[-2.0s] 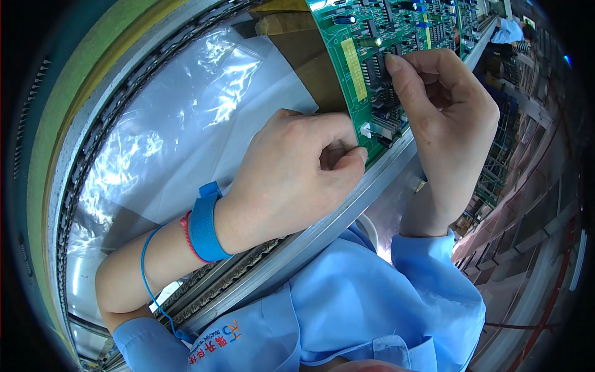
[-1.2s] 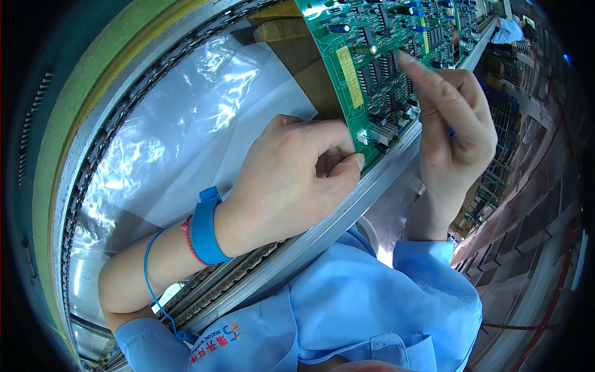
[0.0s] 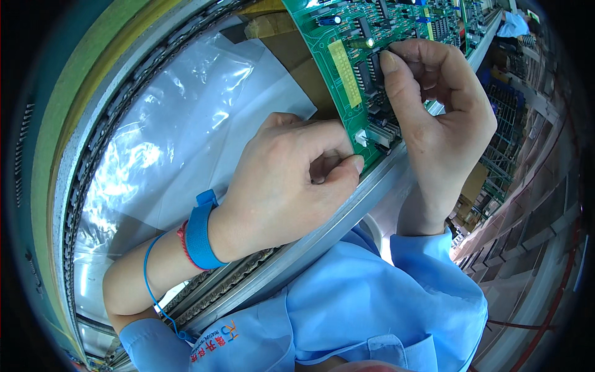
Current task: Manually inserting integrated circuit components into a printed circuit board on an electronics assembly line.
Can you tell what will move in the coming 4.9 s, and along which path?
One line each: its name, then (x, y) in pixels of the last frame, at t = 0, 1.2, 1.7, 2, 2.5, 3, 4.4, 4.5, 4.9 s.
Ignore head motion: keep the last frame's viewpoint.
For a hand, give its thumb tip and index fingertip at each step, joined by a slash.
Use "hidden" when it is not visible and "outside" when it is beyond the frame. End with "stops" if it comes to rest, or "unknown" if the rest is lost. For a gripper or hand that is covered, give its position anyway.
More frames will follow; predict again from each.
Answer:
green circuit board panel: (383, 46) (362, 39) (362, 39) (362, 39) (362, 39) (362, 39) (392, 14) (392, 9) (395, 0)
black IC chip: (377, 64) (377, 51) (377, 51) (377, 51) (377, 51) (377, 51) hidden hidden hidden
left hand: (350, 168)/(347, 159) (318, 165)/(306, 169) (304, 82)/(365, 50) (313, 77)/(354, 55) (252, 183)/(314, 104) (252, 199)/(292, 156) (106, 298)/(99, 296) (110, 298)/(104, 295) (111, 295)/(104, 290)
right hand: (386, 60)/(394, 50) (408, 131)/(423, 120) (426, 154)/(450, 145) (433, 164)/(459, 155) (451, 55)/(462, 46) (469, 64)/(475, 60) (307, 118)/(317, 102) (305, 105)/(321, 89) (334, 61)/(336, 49)

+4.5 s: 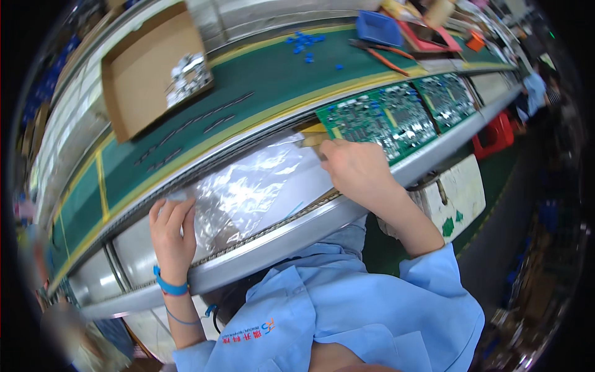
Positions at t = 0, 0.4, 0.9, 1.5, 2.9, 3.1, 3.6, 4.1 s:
green circuit board panel: (381, 123) (392, 117) (418, 112) (443, 102) (445, 101) (445, 100) (440, 94) hidden
left hand: (188, 210)/(191, 202) (189, 212)/(191, 203) (200, 209)/(203, 202) (202, 210)/(204, 203) (197, 210)/(198, 202) (196, 211)/(198, 203) (197, 213)/(198, 206) (217, 206)/(220, 201)
right hand: (325, 164)/(331, 157) (345, 151)/(345, 146) (392, 128)/(390, 124) (427, 109)/(426, 103) (424, 110)/(424, 106) (425, 108)/(424, 103) (424, 101)/(423, 96) (356, 57)/(355, 45)

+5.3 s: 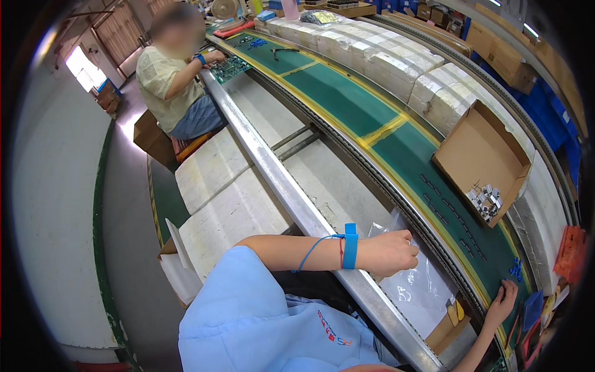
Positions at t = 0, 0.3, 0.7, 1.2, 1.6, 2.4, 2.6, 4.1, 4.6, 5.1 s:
green circuit board panel: (229, 68) (229, 68) (229, 68) (229, 68) (229, 68) (289, 130) (304, 146) (421, 288) stops
left hand: (398, 264)/(401, 266) (401, 265)/(401, 265) (406, 265)/(404, 264) (405, 264)/(404, 263) (394, 211)/(401, 207) (252, 98)/(241, 97) (261, 107)/(255, 108) (409, 227)/(397, 216) (478, 203)/(481, 200) (474, 200)/(479, 195)

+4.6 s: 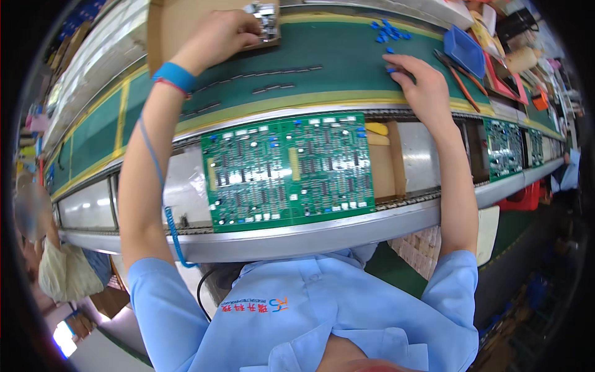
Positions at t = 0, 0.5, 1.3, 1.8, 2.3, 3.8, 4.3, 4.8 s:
blue trimmer potentiometer: (391, 70) (395, 69) (379, 115) (366, 147) (363, 143) hidden (359, 141) (359, 141)
component with silver heat sink: (261, 30) hidden hidden (218, 89) (234, 111) (307, 199) stops
left hand: (253, 37)/(256, 30) (244, 40)/(248, 30) (190, 32)/(190, 22) (202, 95)/(209, 76) (219, 123)/(234, 100) (292, 199)/(297, 194) (291, 201)/(296, 198) (289, 199)/(293, 200)
right hand: (396, 74)/(388, 58) (397, 72)/(393, 63) (394, 92)/(394, 85) (371, 145)/(373, 136) (369, 141)/(372, 135) unknown

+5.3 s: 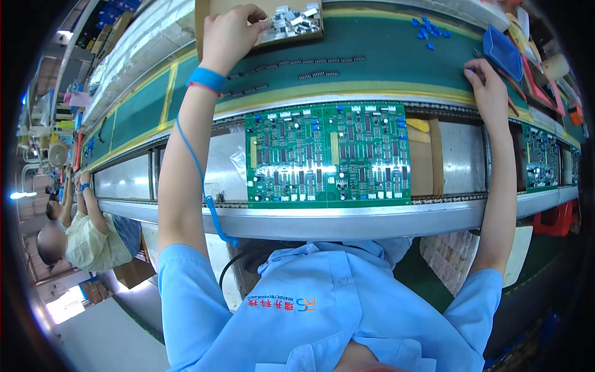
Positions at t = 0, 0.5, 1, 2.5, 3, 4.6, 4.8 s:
blue trimmer potentiometer: (468, 68) (441, 72) (369, 136) (320, 133) stops
component with silver heat sink: (263, 22) (246, 20) hidden hidden (243, 133) (260, 182) (342, 182)
left hand: (266, 24)/(258, 19) (241, 24)/(239, 19) (213, 66)/(212, 63) (227, 100)/(230, 85) (229, 147)/(231, 134) (253, 181)/(251, 177) (247, 174)/(242, 167)
right hand: (467, 71)/(468, 64) (439, 78)/(437, 68) (367, 141)/(363, 129) (328, 133)/(318, 125) (373, 58)/(369, 39) unknown

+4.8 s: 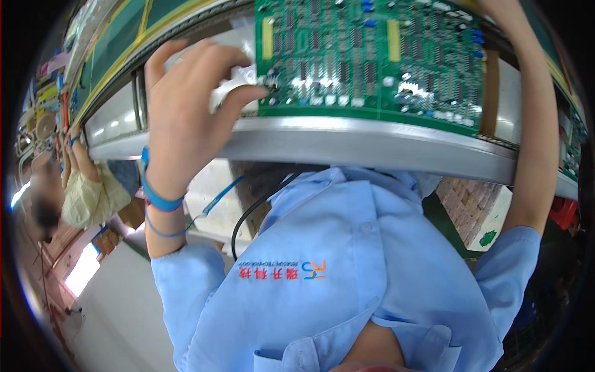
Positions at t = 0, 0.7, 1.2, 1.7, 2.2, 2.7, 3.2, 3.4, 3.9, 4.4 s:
green circuit board panel: (383, 60) (427, 67) (478, 118) stops
black IC chip: hidden outside outside (494, 23) (524, 93) (514, 99) (513, 103) (513, 103) (518, 99) hidden
left hand: (247, 80)/(240, 69) (303, 59)/(295, 60) (346, 67)/(342, 60) (342, 74)/(344, 64) (312, 77)/(311, 74) (285, 93)/(288, 86) (286, 101)/(289, 93) (284, 102)/(289, 93) (286, 100)/(291, 89) (298, 118)/(295, 95)
right hand: outside outside outside outside (522, 96)/(529, 99) (510, 104)/(516, 110) (512, 107)/(517, 113) (512, 106)/(517, 112) (523, 105)/(526, 100) outside

